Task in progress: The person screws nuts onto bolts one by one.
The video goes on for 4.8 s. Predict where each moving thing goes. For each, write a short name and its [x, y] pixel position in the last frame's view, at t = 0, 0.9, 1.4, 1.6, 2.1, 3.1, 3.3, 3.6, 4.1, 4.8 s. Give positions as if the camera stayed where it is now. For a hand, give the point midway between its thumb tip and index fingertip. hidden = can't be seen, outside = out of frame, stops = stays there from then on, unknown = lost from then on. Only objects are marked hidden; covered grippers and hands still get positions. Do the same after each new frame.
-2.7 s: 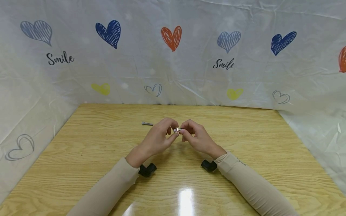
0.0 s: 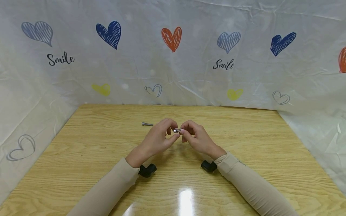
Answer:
silver bolt: [180, 130] [180, 129] [180, 130] [181, 128] [184, 123] [185, 124] stops
small silver hex nut: [177, 130] [177, 129] [177, 131] [178, 128] [181, 123] [182, 124] stops
left hand: [168, 131] [168, 131] [167, 132] [168, 130] [171, 123] [171, 124] [171, 125] [171, 125] [171, 125] [166, 124]
right hand: [170, 131] [170, 130] [170, 130] [172, 129] [175, 123] [175, 123] [176, 124] [176, 125] [176, 125] [173, 124]

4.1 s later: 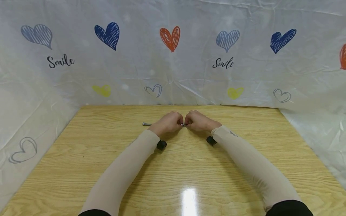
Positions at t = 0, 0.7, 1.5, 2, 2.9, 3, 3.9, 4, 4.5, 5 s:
left hand: [171, 125] [166, 124] [152, 125] [143, 125] [137, 123] [136, 124] [135, 125] [135, 125] [134, 126] [138, 124]
right hand: [176, 125] [173, 124] [162, 124] [154, 125] [146, 126] [146, 127] [149, 129] [149, 129] [150, 129] [152, 126]

